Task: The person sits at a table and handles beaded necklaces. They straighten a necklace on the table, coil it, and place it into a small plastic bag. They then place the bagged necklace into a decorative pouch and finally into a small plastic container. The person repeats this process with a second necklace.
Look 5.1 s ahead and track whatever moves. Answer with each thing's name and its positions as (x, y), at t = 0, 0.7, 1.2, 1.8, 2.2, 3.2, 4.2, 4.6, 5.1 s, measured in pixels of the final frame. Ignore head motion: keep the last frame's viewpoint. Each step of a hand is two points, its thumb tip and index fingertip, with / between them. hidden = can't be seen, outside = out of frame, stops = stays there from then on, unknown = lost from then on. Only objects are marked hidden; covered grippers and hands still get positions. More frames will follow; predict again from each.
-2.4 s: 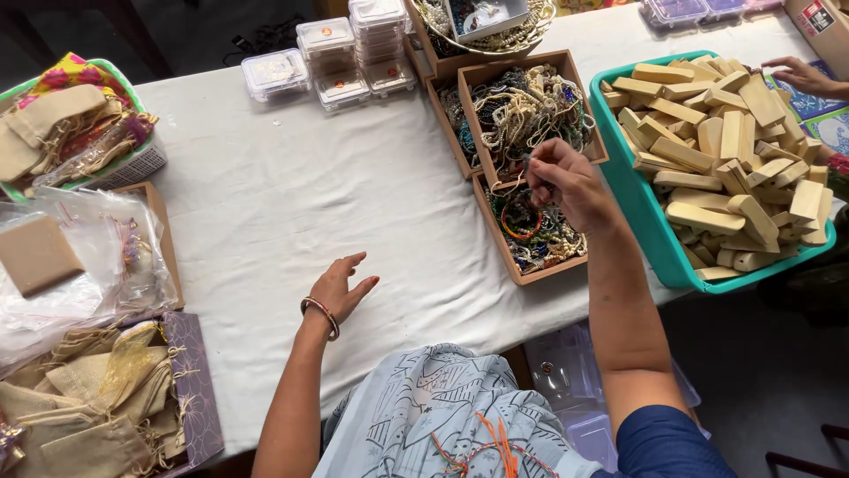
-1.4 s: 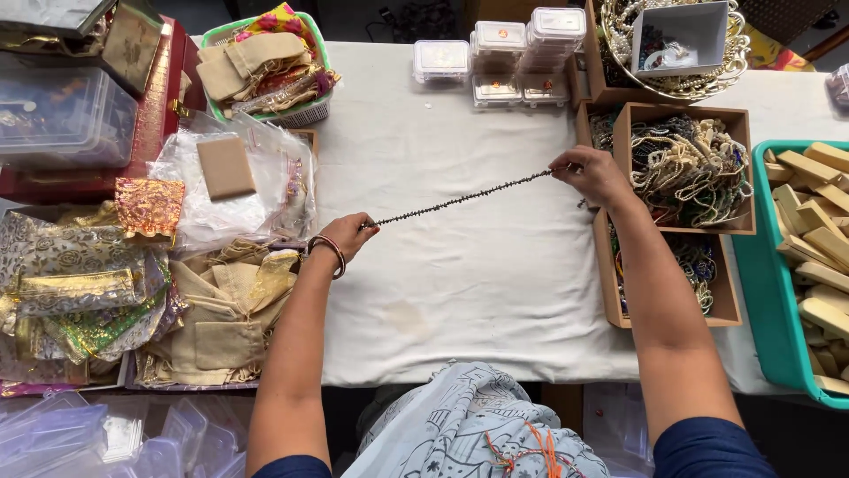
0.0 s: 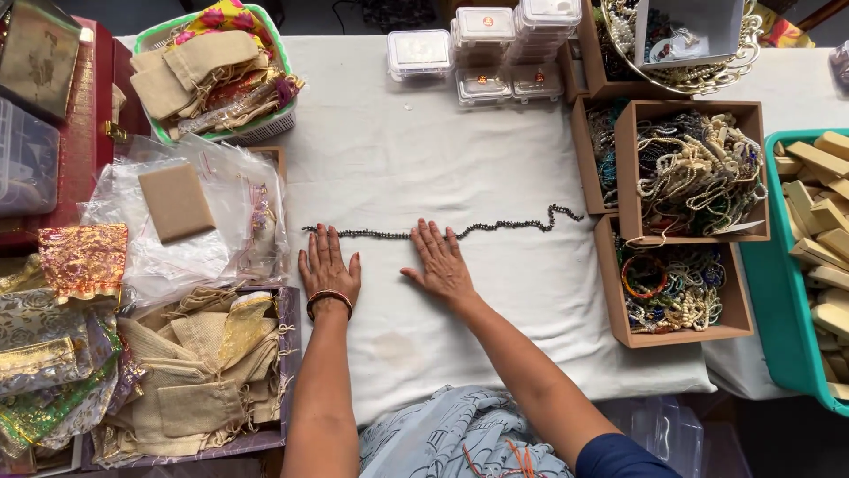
black beaded necklace: (451, 235) (447, 227) (453, 224) (455, 226) (457, 223) (405, 225) (402, 235) (402, 231) (409, 228)
left hand: (355, 254)/(328, 225) (357, 251)/(325, 225) (361, 249)/(321, 223) (361, 249)/(321, 224) (359, 248)/(324, 222) (365, 256)/(360, 228) (378, 260)/(361, 230) (373, 258)/(354, 228) (375, 259)/(355, 226)
right hand: (400, 271)/(412, 227) (376, 259)/(383, 219) (499, 214)/(529, 195) (457, 242)/(473, 206) (426, 234)/(445, 200) (363, 250)/(362, 215) (451, 235)/(466, 205) (444, 253)/(449, 217) (539, 217)/(535, 216)

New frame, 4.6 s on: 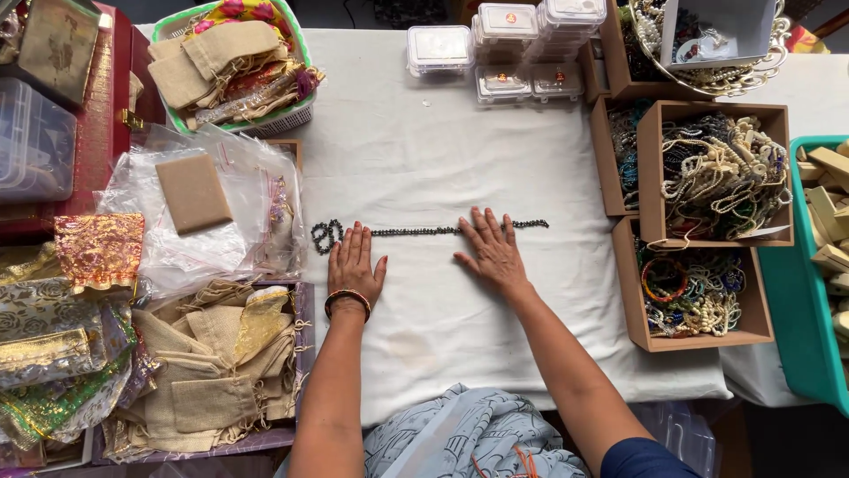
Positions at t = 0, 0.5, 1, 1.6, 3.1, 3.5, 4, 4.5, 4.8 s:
black beaded necklace: (414, 231) (421, 228) (411, 228) (423, 226) (459, 228) (484, 224) (491, 215) stops
green and white basket of fabric pouches: (232, 72) (232, 72) (232, 72) (232, 72) (232, 72) (232, 72) (232, 72) (262, 55) (279, 34)
left hand: (384, 258)/(365, 226) (386, 258)/(366, 224) (378, 258)/(361, 226) (379, 257)/(362, 224) (382, 257)/(346, 222) (365, 252)/(356, 235) (356, 166)/(331, 155) (312, 98)/(322, 108) (306, 94)/(310, 100)
right hand: (456, 254)/(462, 218) (553, 221)/(549, 220) (395, 269)/(404, 226) (553, 223)/(555, 223) (503, 237)/(516, 209) (427, 248)/(422, 226) (421, 250)/(429, 223) (426, 252)/(436, 230) (425, 252)/(433, 229)

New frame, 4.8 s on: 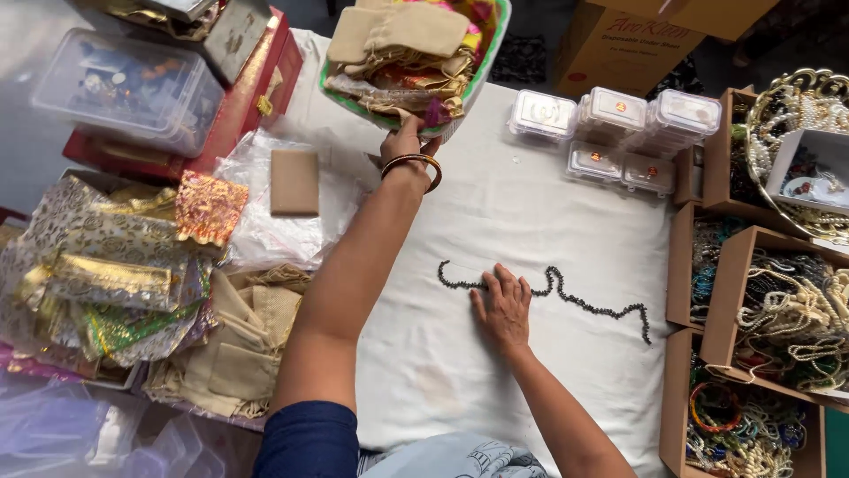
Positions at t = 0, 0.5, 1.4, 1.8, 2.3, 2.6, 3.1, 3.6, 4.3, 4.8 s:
black beaded necklace: (549, 276) (552, 280) (553, 286) (556, 285) (550, 285) (552, 292) (518, 281) (582, 294) (607, 295) (567, 300)
green and white basket of fabric pouches: (414, 60) (39, 197) (37, 244) (148, 251) stops
small clear plastic container with lilac lid: (543, 117) (543, 117) (543, 117) (543, 117) (543, 117) (565, 127) (459, 95) (439, 88) stops
left hand: (414, 115)/(415, 121) (67, 290)/(66, 281) (62, 321)/(30, 362) (459, 296)/(466, 266) (450, 285)/(446, 250) (458, 290)/(455, 255) (463, 290)/(460, 254) (460, 287)/(456, 252) (459, 278)/(461, 256) (471, 273)/(472, 273)
right hand: (473, 292)/(487, 272) (476, 292)/(490, 273) (475, 299)/(490, 279) (469, 302)/(479, 272) (563, 273)/(574, 255) (561, 169)/(564, 139) (455, 120)/(439, 101) (412, 154)/(417, 120) (573, 310)/(572, 288) (507, 325)/(509, 315)

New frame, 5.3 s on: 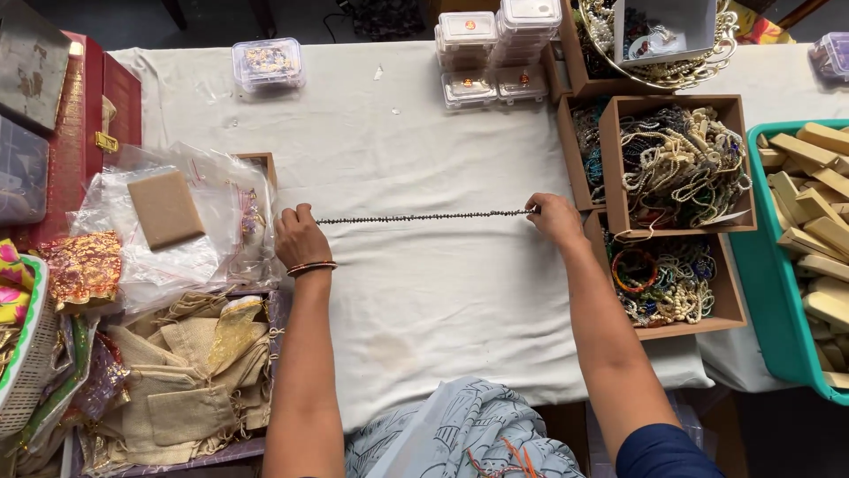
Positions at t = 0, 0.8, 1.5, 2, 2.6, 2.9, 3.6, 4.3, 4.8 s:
black beaded necklace: (424, 216) (402, 226) (414, 224) (421, 223) (432, 221) (448, 217) (461, 215) (464, 217) (478, 222)
left hand: (309, 219)/(307, 207) (371, 244)/(341, 211) (358, 238)/(327, 211) (358, 236)/(322, 209) (358, 234)/(319, 211) (357, 234)/(318, 211) (358, 239)/(332, 214) (342, 236)/(336, 232) (390, 242)/(394, 228)
right hand: (529, 219)/(527, 209) (500, 227)/(513, 207) (421, 244)/(431, 206) (537, 204)/(550, 189) (506, 218)/(518, 192) (386, 246)/(394, 208) (413, 235)/(428, 200) (537, 216)/(543, 212) (411, 247)/(408, 235)

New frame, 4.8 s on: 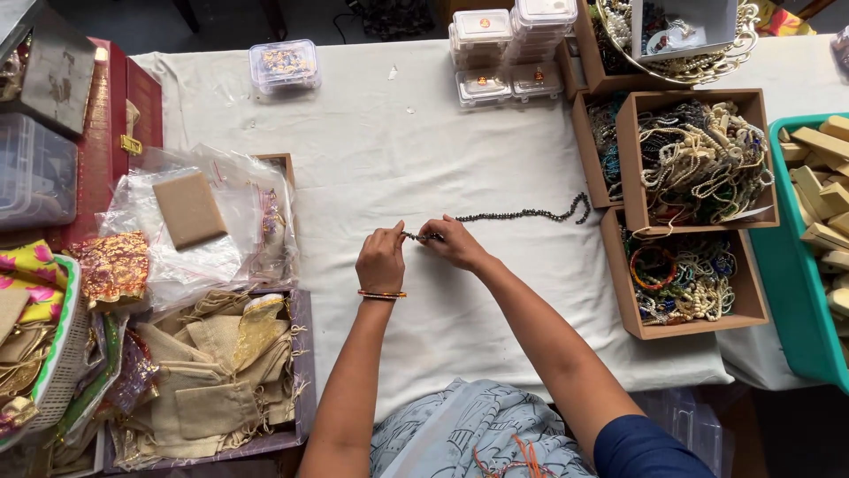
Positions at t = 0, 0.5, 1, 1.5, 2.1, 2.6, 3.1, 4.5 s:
black beaded necklace: (491, 216) (491, 238) (461, 260) (447, 263) (428, 275) (428, 268) (431, 251) (439, 278)
left hand: (403, 237)/(407, 223) (422, 234)/(431, 232) (441, 261)/(449, 275) (432, 247)/(432, 261) (427, 244)/(425, 278) (425, 244)/(423, 267) (439, 252)/(437, 253) (436, 258)/(435, 273)
right hand: (423, 242)/(421, 231) (437, 262)/(443, 263) (448, 256)/(456, 255) (446, 269)/(443, 258) (440, 265)/(439, 260) (436, 272)/(434, 264) (443, 258)/(440, 252) (436, 286)/(425, 251)

